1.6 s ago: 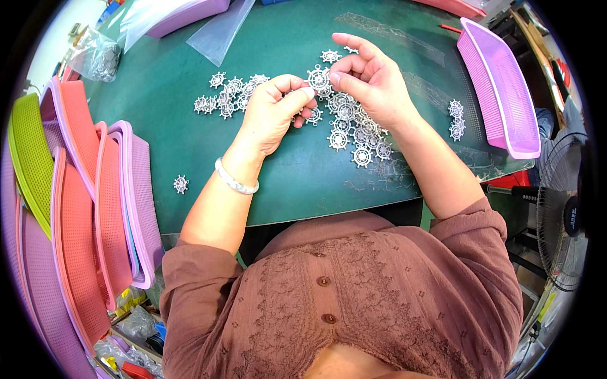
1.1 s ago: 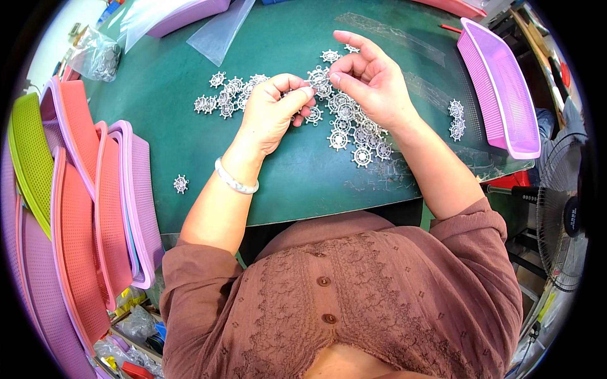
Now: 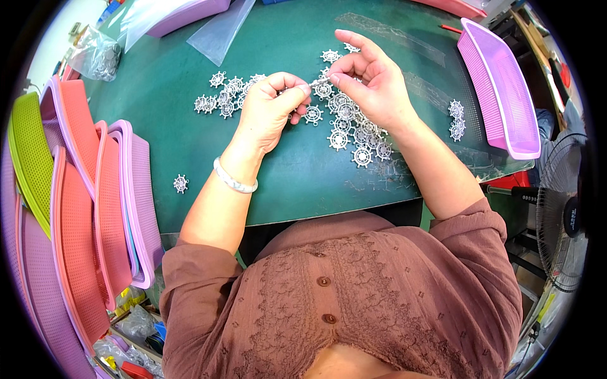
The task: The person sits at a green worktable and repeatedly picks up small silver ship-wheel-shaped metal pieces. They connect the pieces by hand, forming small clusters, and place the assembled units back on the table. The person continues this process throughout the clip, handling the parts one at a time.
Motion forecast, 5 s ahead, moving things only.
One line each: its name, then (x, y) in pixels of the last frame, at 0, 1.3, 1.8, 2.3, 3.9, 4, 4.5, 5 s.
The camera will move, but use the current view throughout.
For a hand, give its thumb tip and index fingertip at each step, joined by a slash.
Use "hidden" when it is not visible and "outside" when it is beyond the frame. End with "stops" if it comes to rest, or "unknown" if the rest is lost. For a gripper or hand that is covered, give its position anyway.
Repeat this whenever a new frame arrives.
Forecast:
silver ship-wheel charm: (319, 82) (318, 80) (318, 81) (318, 81) (262, 81) hidden hidden hidden
silver ship-wheel charm: (313, 115) (313, 115) (313, 115) (313, 115) (311, 101) (318, 84) (312, 77) (315, 83)
left hand: (306, 87)/(306, 90) (304, 86)/(305, 85) (306, 86)/(306, 86) (306, 86)/(305, 85) (275, 75)/(273, 66) (292, 79)/(292, 75) (298, 78)/(306, 81) (300, 79)/(307, 86)

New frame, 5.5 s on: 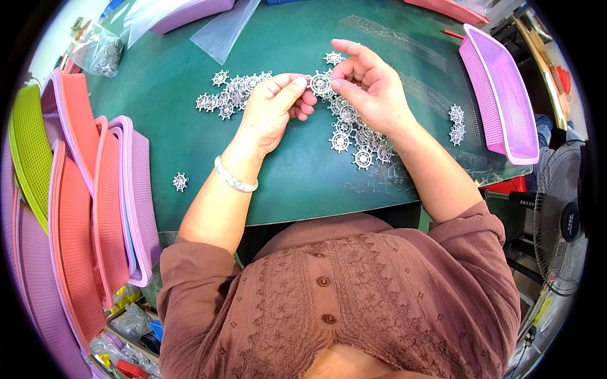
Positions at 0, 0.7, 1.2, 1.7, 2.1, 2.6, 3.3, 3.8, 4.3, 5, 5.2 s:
right hand: (334, 83)/(333, 47) (335, 81)/(334, 47) (336, 79)/(334, 49) (336, 80)/(332, 50) (336, 80)/(332, 49) (335, 82)/(333, 48) (336, 82)/(335, 45) (337, 80)/(339, 41) (336, 83)/(336, 45) (331, 109)/(308, 76) (331, 107)/(308, 75)

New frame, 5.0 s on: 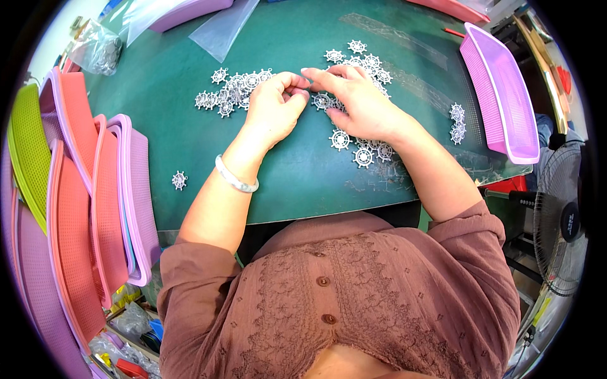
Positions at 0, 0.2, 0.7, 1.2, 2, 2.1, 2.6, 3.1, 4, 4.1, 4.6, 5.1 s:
silver ship-wheel charm: (321, 100) (324, 100) (323, 79) (320, 78) (414, 89) (437, 103) (457, 112) (457, 112) (457, 112) (457, 112) (457, 112) hidden
silver ship-wheel charm: hidden hidden hidden hidden hidden hidden hidden (345, 101) (313, 75) (311, 75) (318, 79) (389, 78)
left hand: (304, 95)/(305, 87) (304, 95)/(305, 88) (316, 92)/(319, 93) (310, 84)/(314, 87) (305, 87)/(313, 79) (305, 86)/(313, 78) (308, 86)/(315, 85) (316, 91)/(322, 90) (304, 77)/(306, 78) (301, 76)/(304, 76) (306, 81)/(308, 82) (305, 82)/(309, 84)
right hand: (331, 107)/(308, 74) (331, 105)/(308, 73) (338, 75)/(333, 49) (338, 76)/(334, 46) (425, 81)/(417, 60) (447, 98)/(441, 78) (400, 108)/(394, 85) (367, 111)/(352, 90) (333, 67)/(324, 40) (330, 70)/(323, 46) (332, 75)/(328, 49) (402, 73)/(394, 49)

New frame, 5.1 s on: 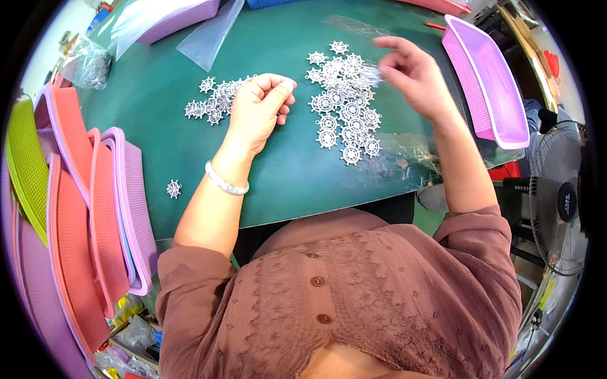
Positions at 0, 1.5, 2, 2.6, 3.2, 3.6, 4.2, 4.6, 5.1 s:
silver ship-wheel charm: (371, 76) (432, 107) (432, 107) (432, 107) (432, 107) (432, 107) hidden hidden hidden
silver ship-wheel charm: (321, 103) (320, 107) (320, 102) (320, 102) (322, 100) (322, 101) (436, 108) hidden hidden
silver ship-wheel charm: (327, 138) (327, 138) (327, 138) (327, 138) (327, 138) (327, 138) (327, 123) (326, 120) (305, 75)
left hand: (290, 85)/(295, 87) (312, 105)/(313, 109) (309, 100)/(311, 101) (310, 102)/(312, 101) (311, 110)/(310, 90) (313, 110)/(311, 92) (310, 123)/(310, 118) (312, 122)/(311, 120) (292, 85)/(291, 85)
right hand: (384, 70)/(376, 47) (332, 101)/(314, 77) (336, 100)/(328, 73) (335, 101)/(328, 73) (340, 101)/(338, 61) (341, 101)/(337, 62) (448, 110)/(445, 84) (408, 98)/(402, 75) (316, 85)/(313, 53)

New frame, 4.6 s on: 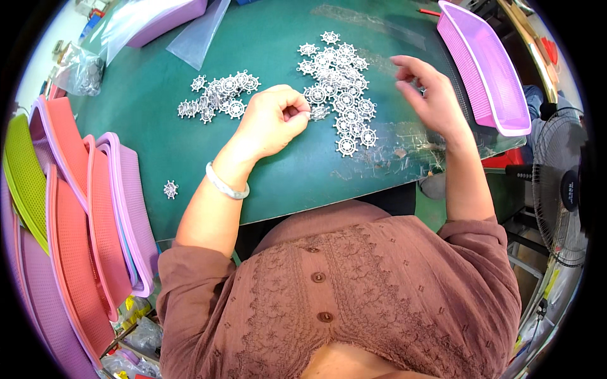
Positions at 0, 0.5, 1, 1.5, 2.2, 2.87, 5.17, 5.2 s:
silver ship-wheel charm: (319, 112) (294, 68) (308, 95) (302, 99) (304, 80) stops
left hand: (305, 115)/(304, 113) (281, 79)/(281, 78) (292, 94)/(294, 96) (291, 88)/(292, 92) (290, 86)/(294, 91) unknown
right hand: (403, 85)/(395, 62) (306, 77)/(302, 45) (313, 72)/(304, 51) (313, 87)/(301, 63) (318, 72)/(314, 44) (316, 76)/(311, 47) (317, 79)/(314, 37) (317, 79)/(313, 38)

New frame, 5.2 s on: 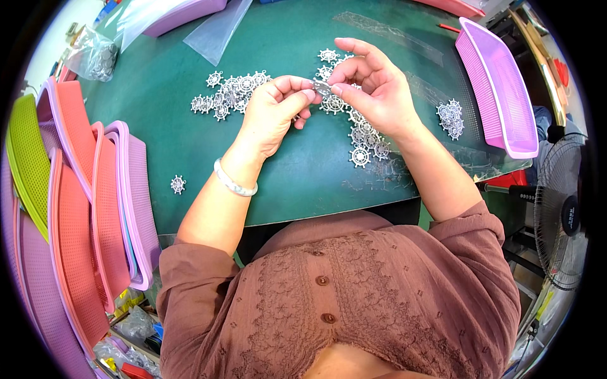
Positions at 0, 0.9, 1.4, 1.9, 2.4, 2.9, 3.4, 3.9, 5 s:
silver ship-wheel charm: (322, 88) (316, 87) (321, 89) (327, 99) (273, 80) hidden hidden hidden hidden
silver ship-wheel charm: hidden hidden hidden hidden (333, 103) (331, 96) (318, 86) (321, 87) (324, 85)
left hand: (310, 91)/(313, 88) (319, 92)/(312, 76) (328, 108)/(313, 70) (324, 114)/(315, 62) (269, 90)/(275, 64) (310, 98)/(313, 83) (306, 84)/(310, 87) (305, 84)/(311, 88) (310, 90)/(311, 83)
right hand: (337, 87)/(337, 45) (329, 97)/(327, 52) (331, 96)/(329, 50) (332, 94)/(330, 49) (341, 106)/(319, 69) (338, 85)/(331, 59) (339, 80)/(330, 56) (337, 86)/(331, 56) (341, 82)/(342, 41)

